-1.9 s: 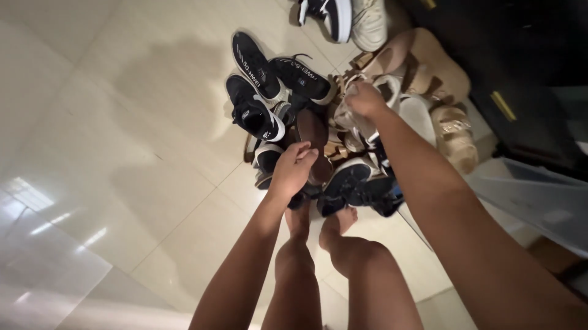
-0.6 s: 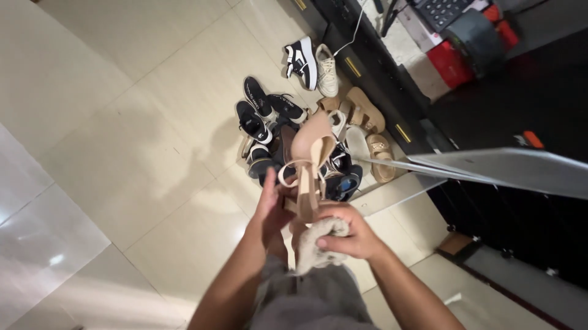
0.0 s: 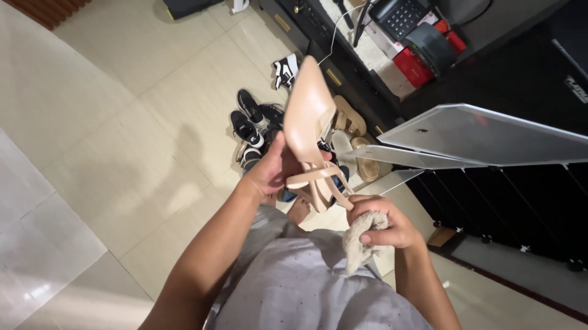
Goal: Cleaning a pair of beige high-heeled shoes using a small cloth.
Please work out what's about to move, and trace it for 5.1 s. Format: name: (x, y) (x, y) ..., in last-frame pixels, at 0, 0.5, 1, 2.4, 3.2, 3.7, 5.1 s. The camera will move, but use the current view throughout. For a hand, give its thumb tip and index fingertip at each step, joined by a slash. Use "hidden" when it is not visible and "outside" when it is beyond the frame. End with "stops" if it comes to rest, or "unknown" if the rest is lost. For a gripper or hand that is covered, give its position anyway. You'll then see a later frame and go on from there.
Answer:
beige pointed high-heeled shoe: (311, 138) (291, 141) (289, 157) (270, 151) (282, 135) (280, 143) (268, 136)
small beige cloth: (362, 238) (392, 175) (294, 82) (270, 90) (304, 76) (273, 102) (276, 52)
left hand: (276, 131)/(318, 138) (274, 117)/(289, 108) (276, 115)/(285, 108) (277, 114)/(275, 99) (262, 101)/(300, 110) (221, 98)/(277, 97) (241, 91)/(292, 105)
right hand: (363, 241)/(355, 226) (412, 162)/(398, 139) (282, 104)/(295, 66) (250, 117)/(252, 86) (310, 41)/(303, 62) (246, 144)/(240, 112) (299, 56)/(291, 40)

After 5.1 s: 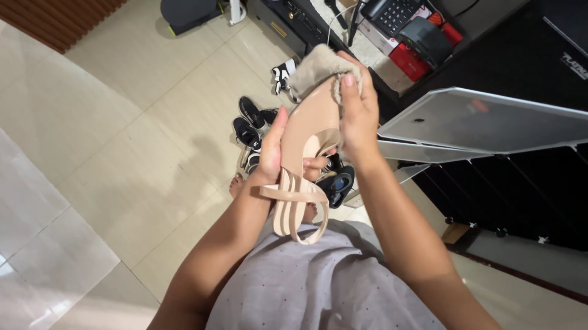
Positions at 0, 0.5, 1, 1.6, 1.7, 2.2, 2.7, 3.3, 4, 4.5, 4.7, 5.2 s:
beige pointed high-heeled shoe: (303, 154) (305, 157) (294, 138) (310, 155) (301, 152) (308, 150) (311, 155) (289, 123) (307, 133) (312, 123) (299, 121) (312, 120)
small beige cloth: (320, 72) (323, 75) (310, 119) (318, 76) (311, 93) (328, 103) (320, 78) (317, 170) (333, 92) (333, 131) (328, 140) (339, 108)
left hand: (280, 108)/(330, 124) (287, 113)/(319, 122) (266, 104)/(297, 105) (285, 111)/(315, 123) (274, 110)/(306, 118) (281, 110)/(313, 127) (290, 109)/(310, 130) (248, 88)/(271, 100) (280, 95)/(316, 99) (282, 103)/(300, 126) (262, 97)/(292, 91) (276, 97)/(303, 113)
right hand: (344, 77)/(335, 59) (333, 91)/(332, 57) (315, 150)/(318, 115) (332, 90)/(315, 65) (324, 113)/(315, 75) (333, 122)/(328, 80) (336, 87)/(321, 72) (329, 162)/(320, 148) (334, 127)/(342, 71) (323, 124)/(317, 114) (327, 136)/(323, 125) (329, 107)/(336, 85)

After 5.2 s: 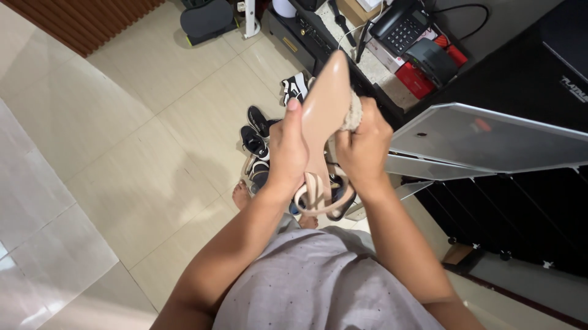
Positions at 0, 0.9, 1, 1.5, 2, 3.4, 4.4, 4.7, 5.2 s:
beige pointed high-heeled shoe: (322, 128) (333, 123) (338, 121) (330, 123) (303, 126) (316, 170) (307, 165) (305, 157) (279, 126)
small beige cloth: (349, 117) (346, 148) (348, 143) (334, 158) (352, 156) (339, 105) (366, 98) (339, 99) (326, 150)
left hand: (289, 105)/(313, 122) (309, 117)/(318, 98) (318, 121)/(321, 96) (305, 108)/(313, 89) (275, 95)/(292, 90) (276, 109)/(330, 115) (294, 121)/(318, 126) (290, 108)/(307, 108) (244, 87)/(268, 82)
right hand: (339, 116)/(347, 96) (364, 129)/(343, 123) (361, 122)/(343, 117) (318, 164)/(321, 145) (348, 161)/(347, 146) (339, 118)/(332, 90) (393, 77)/(376, 74) (333, 109)/(325, 76) (336, 151)/(309, 138)

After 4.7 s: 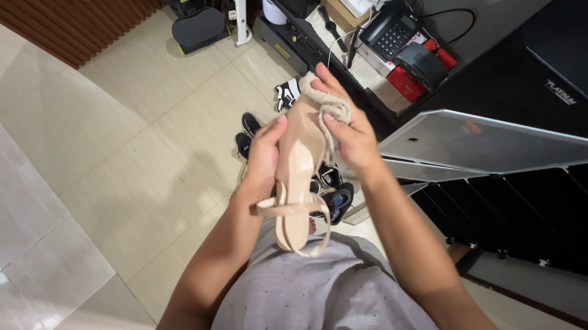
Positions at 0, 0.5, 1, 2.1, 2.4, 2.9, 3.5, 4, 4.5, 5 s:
beige pointed high-heeled shoe: (299, 165) (273, 135) (286, 138) (296, 131) (291, 133) (288, 132) (236, 145) (220, 144) (220, 157) (230, 160)
small beige cloth: (329, 108) (319, 158) (325, 126) (312, 163) (309, 167) (315, 121) (259, 160) (243, 133) (239, 165) (252, 151)
left hand: (283, 118)/(300, 117) (237, 98)/(261, 92) (255, 97)/(268, 88) (270, 97)/(301, 100) (265, 101)/(300, 100) (255, 108)/(289, 103) (198, 124)/(228, 111) (182, 134)/(215, 118) (181, 139)/(211, 126) (200, 147)/(239, 139)
right hand: (324, 117)/(315, 85) (328, 159)/(302, 146) (331, 137)/(338, 115) (306, 210)/(301, 136) (291, 207)/(288, 139) (273, 168)/(281, 123) (257, 242)/(249, 176) (212, 201)/(219, 127) (228, 262)/(227, 174) (205, 185)/(223, 147)

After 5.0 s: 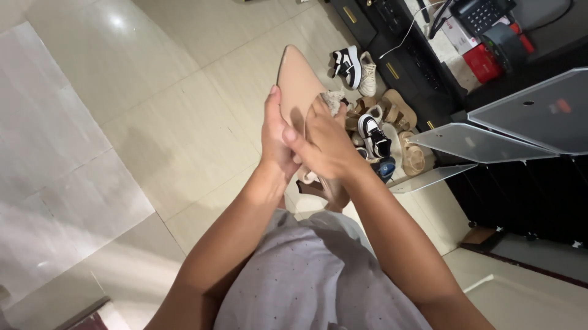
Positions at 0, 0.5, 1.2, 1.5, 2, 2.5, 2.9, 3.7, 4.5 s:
beige pointed high-heeled shoe: (301, 110) (332, 118) (326, 121) (324, 118) (300, 108) (295, 102) (292, 98) (290, 100) (263, 93)
small beige cloth: (333, 103) (362, 111) (351, 120) (349, 121) (329, 141) (329, 120) (329, 120) (334, 145) (358, 155)
left hand: (275, 90)/(313, 87) (304, 81)/(338, 82) (304, 74)/(338, 81) (298, 82)/(333, 84) (264, 72)/(299, 68) (258, 74)/(296, 71) (253, 72)/(291, 65) (251, 63)/(285, 56) (205, 66)/(238, 48)
right hand: (284, 132)/(294, 94) (324, 175)/(329, 126) (329, 198)/(320, 139) (322, 174)/(328, 126) (319, 199)/(308, 172) (281, 181)/(298, 125) (285, 205)/(298, 123) (327, 174)/(337, 123) (362, 167)/(371, 142)

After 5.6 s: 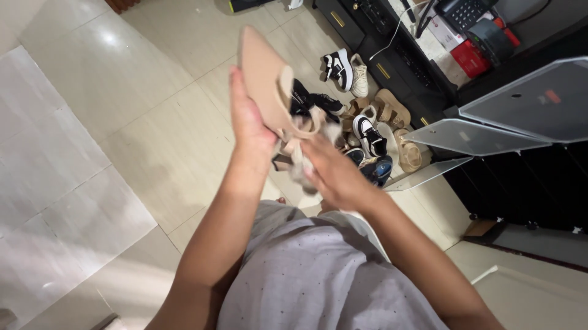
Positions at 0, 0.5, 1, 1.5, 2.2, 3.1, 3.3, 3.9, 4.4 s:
beige pointed high-heeled shoe: (274, 101) (266, 98) (264, 92) (295, 95) (267, 99) (290, 104) (259, 87) (288, 95) (259, 97)
small beige cloth: (311, 160) (309, 164) (308, 155) (312, 135) (353, 152) (325, 152) (336, 159) (325, 148) (350, 156)
left hand: (232, 71)/(260, 60) (220, 75)/(244, 59) (217, 65)/(239, 51) (272, 71)/(276, 70) (220, 67)/(244, 56) (254, 66)/(278, 61) (212, 55)/(237, 45) (246, 62)/(275, 50) (212, 64)/(234, 51)
right hand: (309, 171)/(304, 141) (308, 166)/(307, 133) (308, 157)/(326, 134) (311, 138)/(324, 105) (355, 152)/(344, 140) (320, 149)/(341, 156) (340, 148)/(332, 149) (310, 147)/(305, 129) (366, 141)/(351, 146)

